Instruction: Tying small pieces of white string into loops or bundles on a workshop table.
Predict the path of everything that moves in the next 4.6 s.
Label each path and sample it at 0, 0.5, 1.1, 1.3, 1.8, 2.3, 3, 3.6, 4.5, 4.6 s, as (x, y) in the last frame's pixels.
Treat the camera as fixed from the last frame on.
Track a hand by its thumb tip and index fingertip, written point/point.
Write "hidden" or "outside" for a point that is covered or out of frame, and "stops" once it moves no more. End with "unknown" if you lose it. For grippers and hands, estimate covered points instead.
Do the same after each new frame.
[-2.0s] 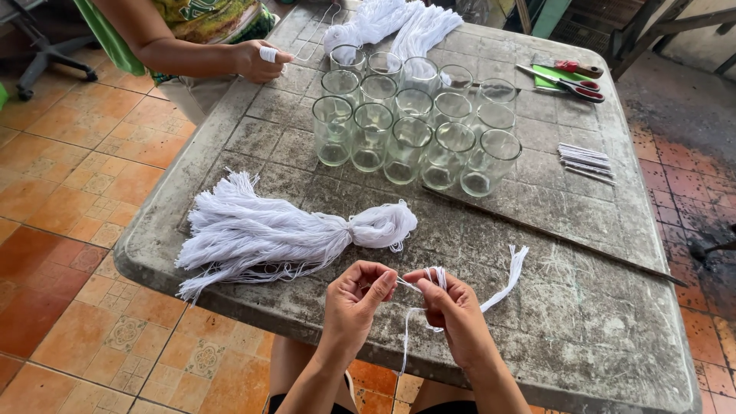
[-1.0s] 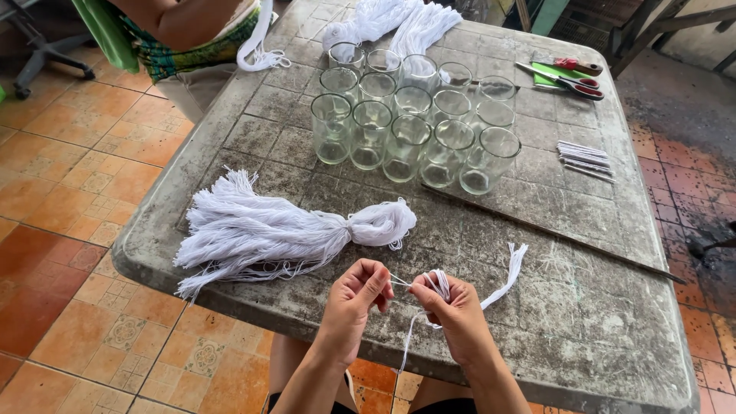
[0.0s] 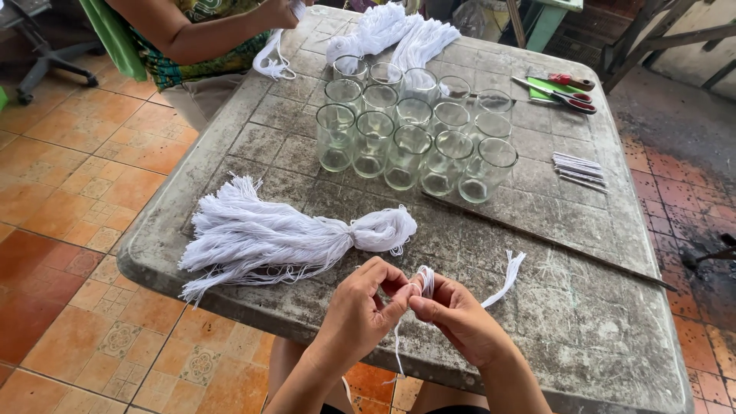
small bundle of white strings: (428, 282) (433, 300) (467, 303) (475, 288) (459, 266) (463, 264) (467, 271) (597, 307) (542, 332) (531, 342)
single white string: hidden hidden hidden hidden hidden hidden hidden (520, 255) (461, 297) (446, 306)
left hand: (411, 288)/(404, 292) (422, 291)/(412, 290) (397, 338)/(390, 358) (336, 304)/(335, 329) (376, 239)/(376, 230) (372, 236)/(376, 232) (400, 241)/(398, 217) (380, 242)/(395, 214) (320, 284)/(324, 271) (319, 290)/(323, 284)
right hand: (414, 302)/(413, 294) (426, 293)/(444, 316) (553, 239)/(543, 222) (621, 250)/(649, 232) (393, 233)/(389, 224) (390, 231)/(390, 230) (402, 237)/(402, 242) (712, 262)/(686, 263) (548, 265)/(560, 262) (525, 263)/(543, 250)

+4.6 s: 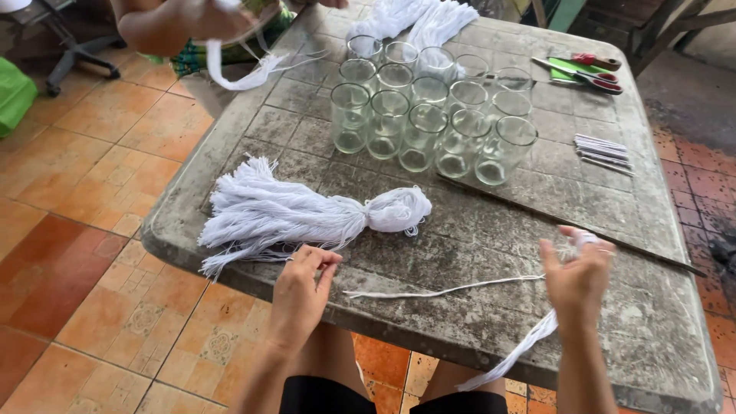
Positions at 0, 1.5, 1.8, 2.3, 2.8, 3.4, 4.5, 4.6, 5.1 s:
small bundle of white strings: (547, 324) (408, 265) (418, 258) (415, 261) (415, 260) (526, 317) (484, 317) (469, 324) (464, 302)
single white string: (460, 287) (502, 285) (507, 283) (508, 283) (508, 282) (396, 259) (425, 276) (424, 274) (408, 251)
left hand: (333, 267)/(338, 261) (381, 264)/(375, 267) (391, 270)/(387, 264) (387, 256)/(389, 259) (389, 256)/(387, 254) (280, 223)/(281, 225) (436, 244)/(435, 236) (431, 244)/(430, 237) (417, 258)/(426, 260)
right hand: (544, 245)/(563, 232) (385, 272)/(386, 267) (399, 262)/(396, 263) (395, 265)/(393, 267) (395, 265)/(393, 267) (510, 295)/(501, 294) (443, 278)/(442, 266) (438, 264)/(424, 263) (432, 252)/(435, 257)

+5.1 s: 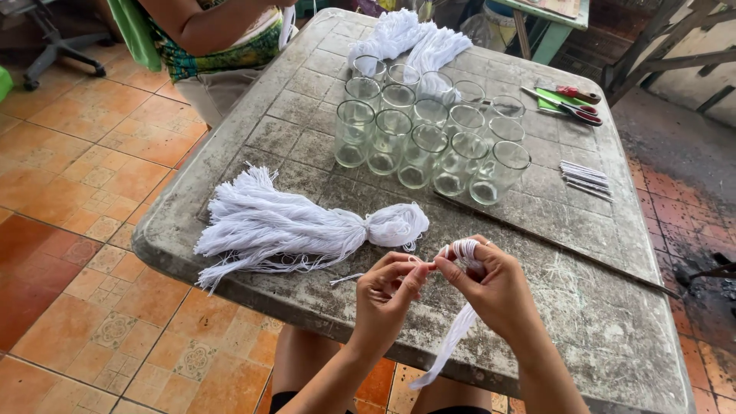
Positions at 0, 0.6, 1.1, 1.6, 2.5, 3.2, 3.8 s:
small bundle of white strings: (467, 313) (474, 318) (471, 312) (467, 313) (457, 321) (457, 326) (459, 331)
single white string: (414, 262) (435, 268) (436, 282) (421, 284) (404, 285) stops
left hand: (425, 269)/(433, 271) (438, 272)/(435, 269) (438, 276)/(430, 282) (440, 284)/(439, 281) (421, 270)/(421, 277) (412, 264)/(409, 271) (396, 264)/(385, 256)
right hand: (437, 264)/(439, 268) (445, 274)/(449, 269) (443, 280)/(444, 276) (443, 275)/(448, 269) (427, 281)/(424, 281) (419, 286)/(413, 281) (416, 283)/(426, 289)

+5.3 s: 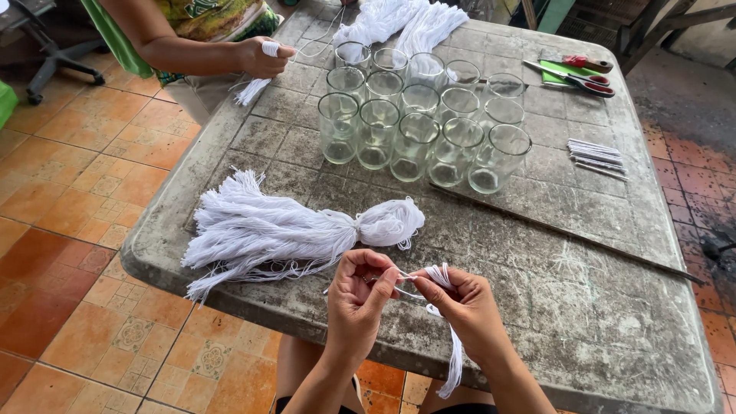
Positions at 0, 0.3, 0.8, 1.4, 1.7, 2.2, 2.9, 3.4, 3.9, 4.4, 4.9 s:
small bundle of white strings: (454, 334) (454, 326) (455, 327) (457, 319) (449, 314) (456, 315) (436, 313) (426, 312) (430, 318) (451, 328) (452, 339)
single white string: (406, 290) (410, 291) (411, 291) (418, 273) (420, 286) (425, 282) (433, 265) (418, 267) (429, 271) (381, 279) (384, 281)
left hand: (393, 272)/(383, 265) (394, 272)/(385, 265) (396, 272)/(387, 266) (417, 281)/(414, 278) (415, 277)/(410, 270) (422, 289)/(414, 279) (426, 269)/(416, 258) (415, 267)/(397, 262) (428, 272)/(418, 279) (470, 289)/(474, 274) (492, 265)/(481, 262)
right hand: (418, 286)/(411, 278) (424, 281)/(428, 286) (421, 286)/(419, 285) (432, 287)/(423, 270) (426, 284)/(447, 295) (430, 281)/(425, 268) (458, 266)/(442, 273) (442, 276)/(419, 260) (446, 280)/(433, 274) (490, 261)/(479, 252) (511, 252)/(476, 227)

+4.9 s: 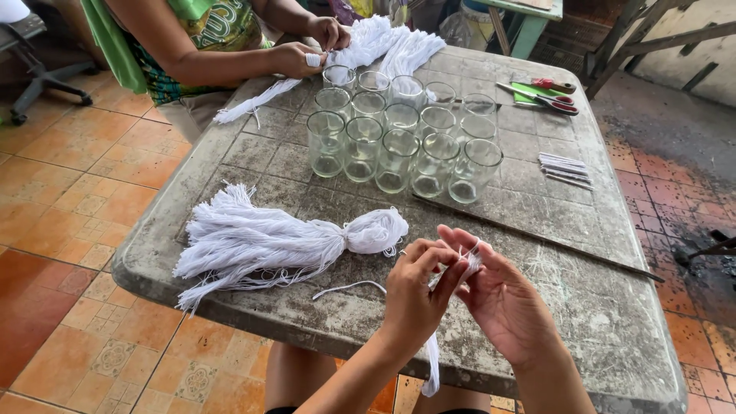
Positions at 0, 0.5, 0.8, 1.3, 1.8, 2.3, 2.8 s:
small bundle of white strings: (432, 336) (482, 295) (541, 249) (515, 268) (470, 273) (481, 271) (596, 315)
single white string: (368, 283) (444, 297) (445, 293) hidden hidden hidden hidden
single white string: hidden hidden hidden hidden hidden (397, 245) (532, 253)
left hand: (466, 264)/(456, 262) (431, 316)/(430, 315) (410, 313)/(382, 250) (338, 266)/(342, 268) (363, 249)/(372, 235) (381, 250)/(386, 235) (372, 251)/(384, 233)
right hand: (482, 251)/(452, 232) (534, 228)/(523, 209) (532, 246)/(510, 240) (670, 252)/(661, 256) (402, 250)/(403, 238) (406, 249)/(410, 249) (681, 251)/(681, 255)

